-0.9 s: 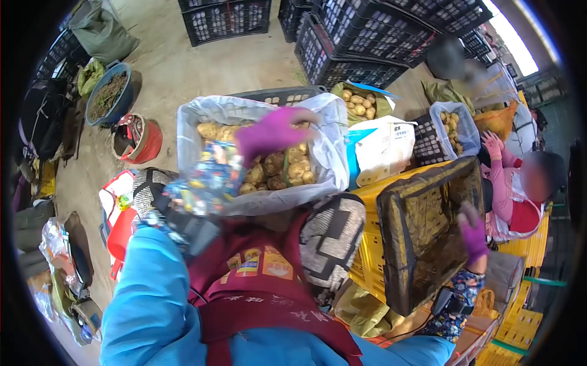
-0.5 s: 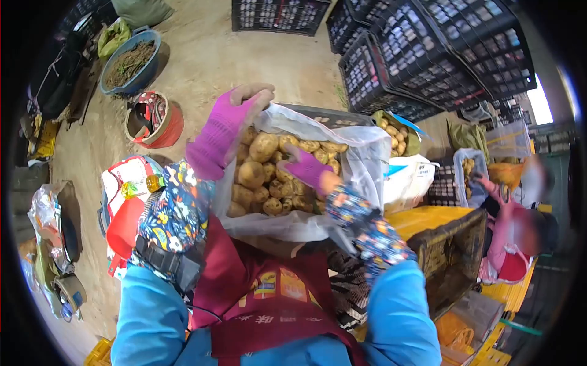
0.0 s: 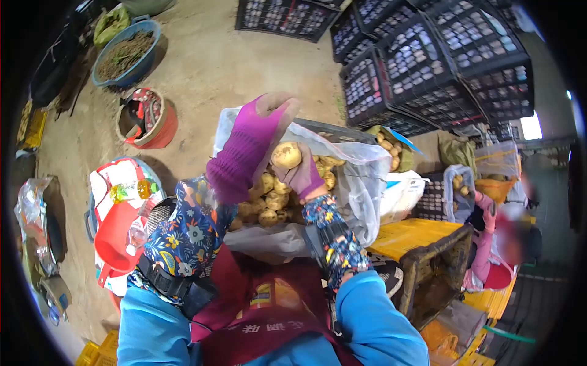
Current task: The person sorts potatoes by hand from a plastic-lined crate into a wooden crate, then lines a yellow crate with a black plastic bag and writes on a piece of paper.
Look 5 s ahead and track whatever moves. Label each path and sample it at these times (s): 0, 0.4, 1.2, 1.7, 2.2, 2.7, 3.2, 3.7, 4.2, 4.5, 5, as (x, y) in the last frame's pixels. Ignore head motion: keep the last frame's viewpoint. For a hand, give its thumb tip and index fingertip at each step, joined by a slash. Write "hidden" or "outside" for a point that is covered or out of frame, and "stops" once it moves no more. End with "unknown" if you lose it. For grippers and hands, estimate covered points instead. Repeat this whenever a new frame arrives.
large round yellow potato: (286, 156) (360, 197) (368, 184) (448, 257) (423, 276) stops
large oblong yellow potato: (254, 190) (254, 190) (254, 190) (254, 190) (254, 190) (270, 171) (332, 182) (344, 186) (344, 186) (355, 194) (343, 198)
left hand: (301, 108)/(292, 101) (351, 180)/(350, 167) (361, 203)/(362, 156) (327, 139)/(330, 129) (275, 112)/(284, 104) (289, 118)/(285, 107) (333, 204)/(341, 170) (339, 175)/(338, 170) (346, 184)/(340, 160) (351, 199)/(361, 169) (341, 186)/(344, 162)
right hand: (292, 150)/(283, 146) (380, 183)/(359, 175) (358, 191)/(378, 168) (451, 256)/(444, 242) (333, 199)/(326, 182) (277, 157)/(269, 159) (345, 175)/(351, 165) (334, 185)/(355, 167) (333, 208)/(356, 177) (360, 197)/(346, 179) (346, 195)/(347, 179)

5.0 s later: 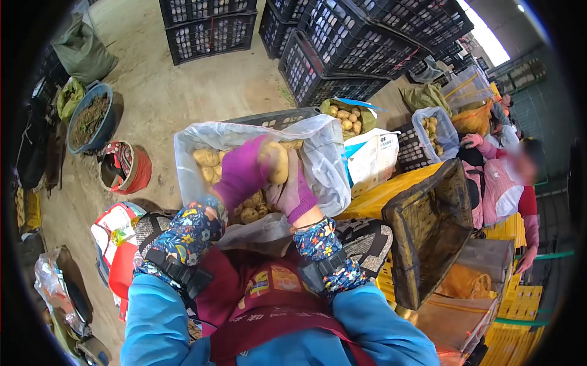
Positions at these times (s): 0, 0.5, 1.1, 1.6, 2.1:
large oblong yellow potato: (274, 163) (283, 160) (284, 165) (400, 180) hidden
left hand: (272, 154)/(269, 134) (269, 150)/(271, 131) (271, 159)/(277, 138) (260, 152)/(258, 130) (225, 131)/(230, 120)
right hand: (276, 160)/(275, 147) (305, 154)/(286, 147) (305, 160)/(284, 154) (417, 188)/(397, 171) (384, 170)/(372, 160)

